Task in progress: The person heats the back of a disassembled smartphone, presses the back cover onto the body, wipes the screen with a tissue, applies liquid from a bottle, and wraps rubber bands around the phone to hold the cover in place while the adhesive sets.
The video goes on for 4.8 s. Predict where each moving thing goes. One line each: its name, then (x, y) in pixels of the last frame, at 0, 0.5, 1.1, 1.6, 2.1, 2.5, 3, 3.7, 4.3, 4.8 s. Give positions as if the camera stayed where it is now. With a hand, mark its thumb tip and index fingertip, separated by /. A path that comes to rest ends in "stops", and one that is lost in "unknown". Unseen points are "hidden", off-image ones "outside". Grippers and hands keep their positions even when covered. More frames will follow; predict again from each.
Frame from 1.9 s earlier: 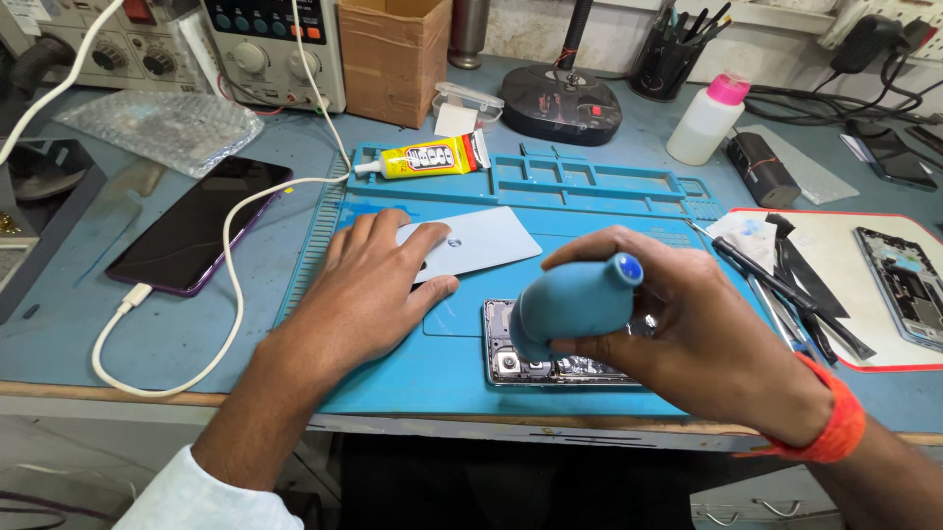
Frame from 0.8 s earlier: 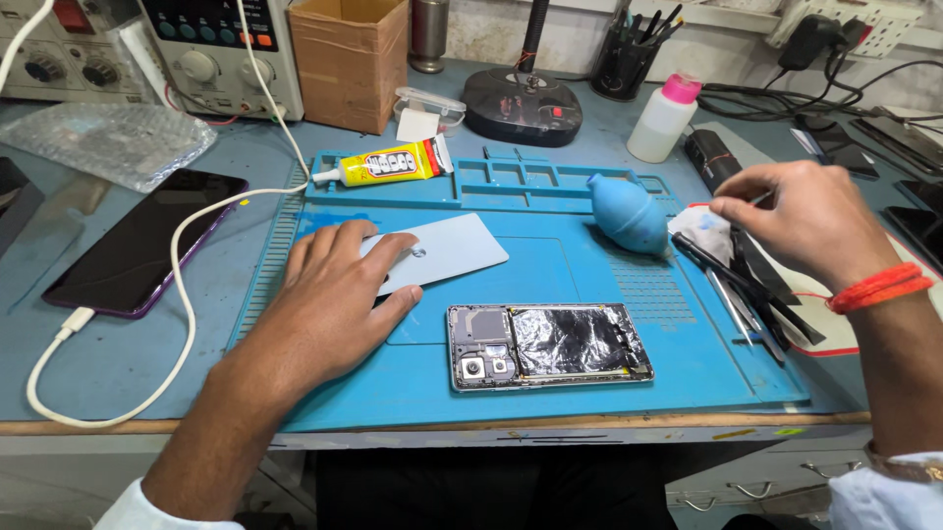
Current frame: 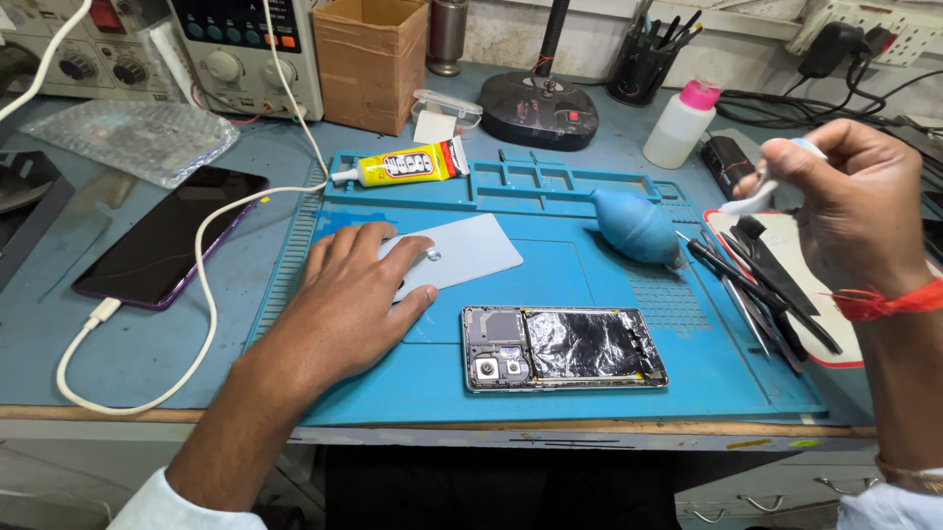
white tissue: (769, 183) (522, 353) (516, 347) (518, 358) (524, 362) (584, 267) (731, 232) (719, 232) stops
light blue phone back cover: (441, 253) (441, 253) (441, 253) (441, 253) (441, 253) (441, 253) (441, 253) (441, 257) (447, 225) (561, 270)
left hand: (429, 292)/(426, 244) (433, 293)/(425, 247) (434, 293)/(428, 243) (434, 292)/(428, 244) (435, 293)/(429, 244) (433, 293)/(426, 248) (429, 292)/(428, 239) (426, 297)/(419, 221) (410, 255)/(414, 227) (517, 254)/(546, 230)
right hand: (779, 155)/(791, 163) (541, 359)/(519, 352) (546, 357)/(508, 350) (561, 364)/(517, 360) (556, 361)/(512, 366) (595, 273)/(577, 267) (748, 228)/(738, 213) (684, 221)/(683, 153) (621, 239)/(614, 174) (573, 266)/(517, 251)

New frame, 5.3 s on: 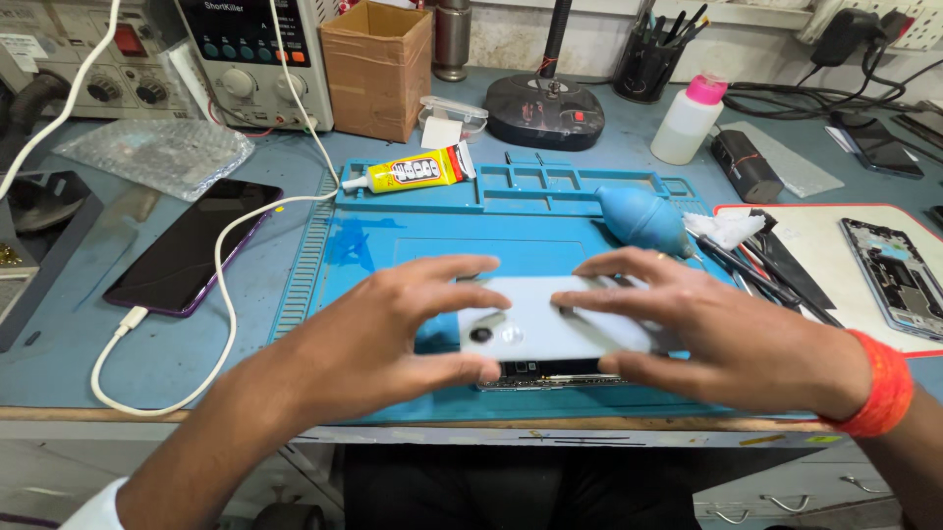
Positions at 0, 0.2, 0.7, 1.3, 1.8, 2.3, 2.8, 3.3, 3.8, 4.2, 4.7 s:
light blue phone back cover: (560, 317) (564, 340) (571, 340) (571, 341) (570, 343) (565, 341) (566, 342) (568, 335) (587, 315) (578, 280) (568, 290)
opened smartphone body: (563, 371) (563, 371) (563, 371) (568, 352) (568, 350) (568, 345) (564, 346) (577, 336) (597, 307) (619, 262) (615, 271)
left hand: (498, 379)/(505, 309) (483, 403)/(488, 330) (501, 405)/(501, 322) (498, 395)/(500, 317) (491, 403)/(499, 327) (484, 406)/(486, 347) (496, 391)/(498, 294) (493, 396)/(519, 283) (513, 326)/(449, 166) (589, 269)/(579, 217) (572, 281)/(562, 238)
right hand: (608, 363)/(550, 299) (608, 395)/(551, 328) (617, 398)/(564, 332) (621, 404)/(567, 337) (617, 404)/(568, 341) (559, 428)/(511, 384) (535, 423)/(502, 388) (536, 413)/(503, 388) (568, 328)/(569, 280) (578, 289)/(602, 254) (598, 266)/(611, 235)

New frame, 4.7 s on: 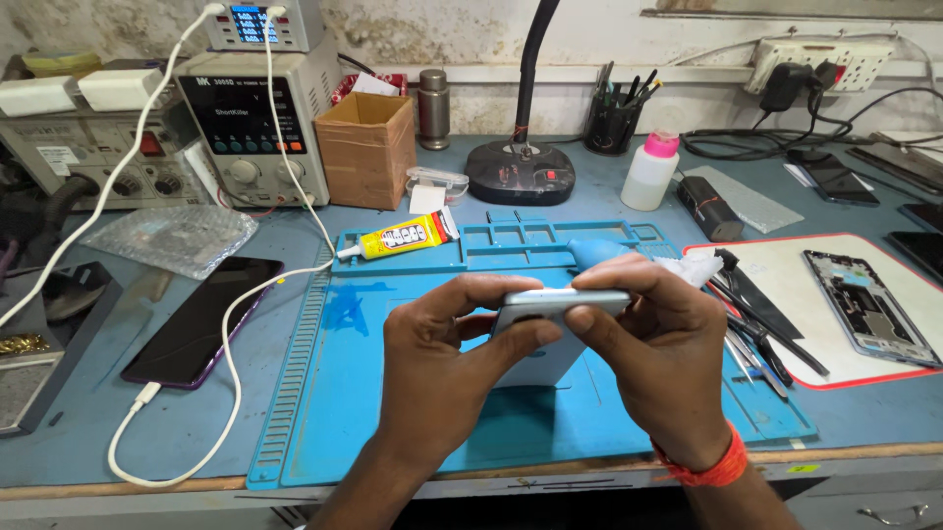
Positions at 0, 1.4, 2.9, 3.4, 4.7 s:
light blue phone back cover: (548, 339) (541, 342) (545, 335) (536, 340) (527, 329)
opened smartphone body: (548, 333) (541, 336) (544, 329) (536, 334) (527, 323)
left hand: (548, 331)/(536, 292) (520, 315)/(527, 282) (564, 307)/(548, 286) (536, 320)/(549, 280) (518, 284)/(532, 265)
right hand: (573, 315)/(582, 285) (598, 302)/(565, 288) (601, 301)/(574, 285) (603, 302)/(575, 284) (563, 326)/(551, 315)

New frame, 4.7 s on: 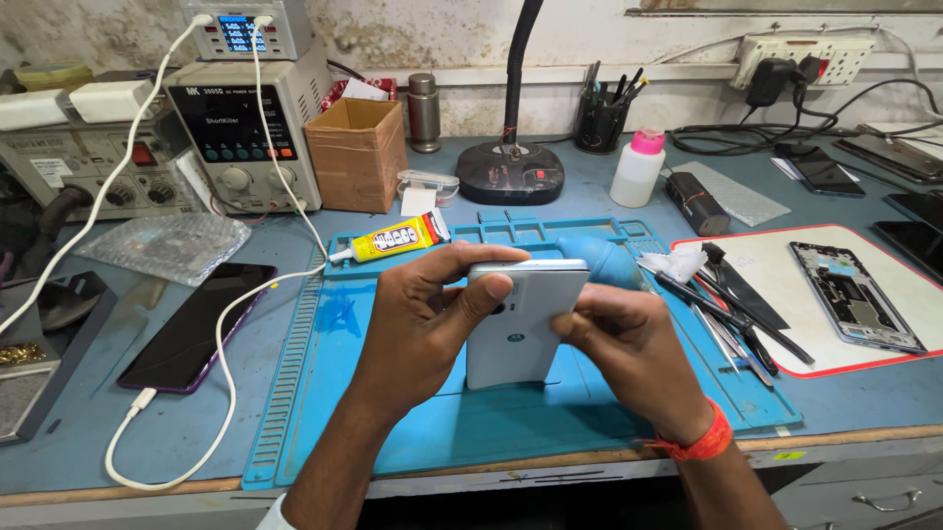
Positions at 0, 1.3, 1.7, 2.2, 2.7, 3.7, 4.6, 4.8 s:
light blue phone back cover: (519, 327) (524, 377) (524, 378) (524, 378) (524, 377) (539, 376) (552, 345) (549, 352)
opened smartphone body: (519, 321) (524, 364) (524, 367) (524, 365) (524, 364) (538, 366) (551, 339) (547, 346)
left hand: (507, 283)/(521, 264) (479, 378)/(477, 359) (482, 380)/(482, 364) (501, 380)/(500, 363) (500, 378)/(499, 361) (523, 385)/(521, 362) (515, 377)/(513, 341) (523, 374)/(519, 327)
right hand: (554, 323)/(543, 313) (555, 382)/(555, 360) (554, 377)/(553, 362) (555, 380)/(554, 363) (558, 371)/(554, 361) (581, 369)/(559, 362) (589, 322)/(585, 295) (588, 329)/(575, 298)

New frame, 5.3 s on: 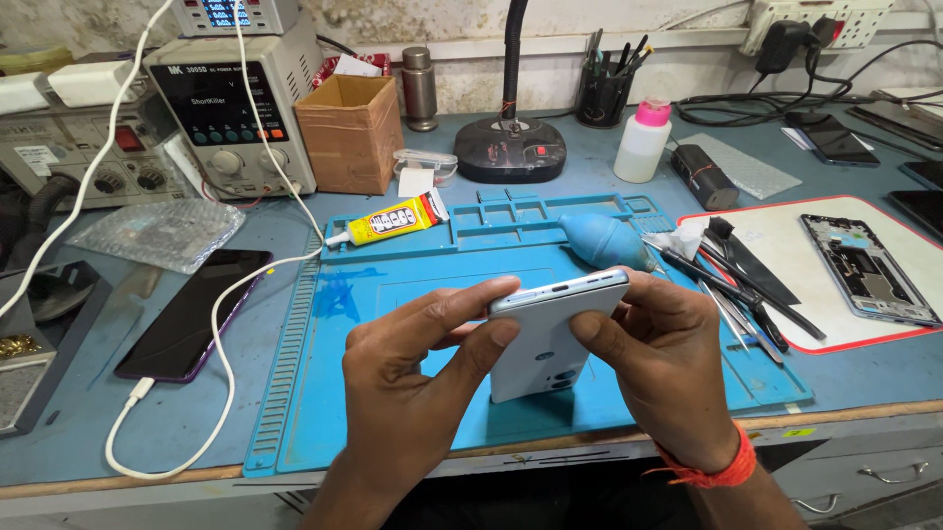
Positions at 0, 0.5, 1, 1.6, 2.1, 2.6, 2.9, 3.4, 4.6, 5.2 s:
light blue phone back cover: (548, 342) (554, 351) (555, 350) (563, 342) (560, 339) (556, 331) (557, 332) (534, 297) (534, 299) (522, 299)
opened smartphone body: (548, 336) (554, 346) (555, 344) (562, 336) (558, 333) (555, 326) (556, 325) (522, 291) (512, 295) (513, 295)
left hand: (515, 330)/(512, 279) (525, 335)/(525, 289) (522, 330)/(525, 288) (544, 341)/(540, 271) (542, 328)/(534, 264) (537, 314)/(527, 243) (550, 321)/(537, 246) (525, 283)/(497, 256) (527, 326)/(498, 232) (530, 328)/(500, 234)
right hand: (582, 323)/(580, 286) (600, 317)/(586, 289) (628, 313)/(586, 281) (631, 308)/(594, 261) (622, 301)/(590, 249) (587, 313)/(573, 287) (592, 312)/(576, 271) (506, 354)/(568, 238) (524, 360)/(535, 229) (514, 364)/(528, 236)

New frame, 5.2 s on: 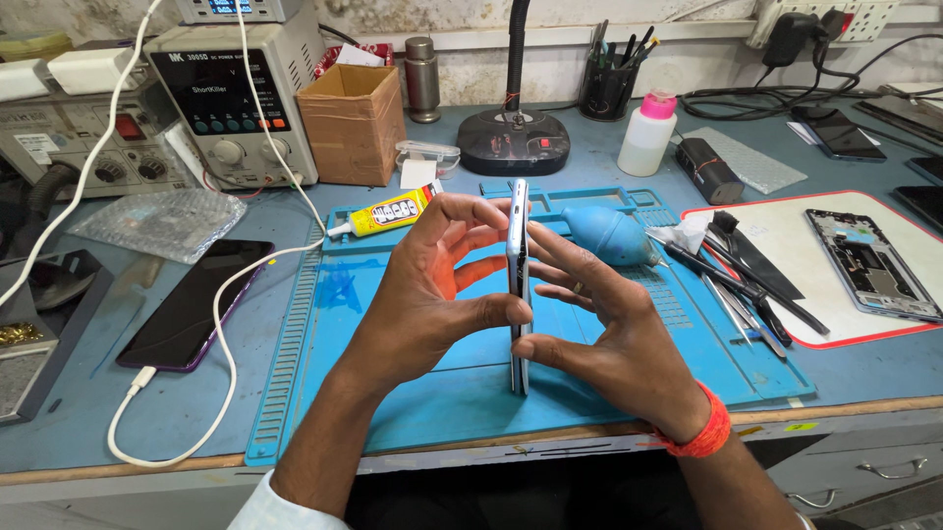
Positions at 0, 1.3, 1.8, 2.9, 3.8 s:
light blue phone back cover: (525, 291) (550, 290) (550, 288) (493, 278) (455, 283)
opened smartphone body: (516, 287) (523, 282) (520, 280) (487, 275) (463, 261)
left hand: (532, 320)/(503, 226) (534, 298)/(502, 249) (529, 294)/(500, 247) (497, 284)/(457, 244) (432, 287)/(407, 224)
right hand: (516, 357)/(531, 228) (550, 339)/(548, 225) (551, 335)/(546, 223) (494, 355)/(506, 244) (568, 327)/(558, 298)

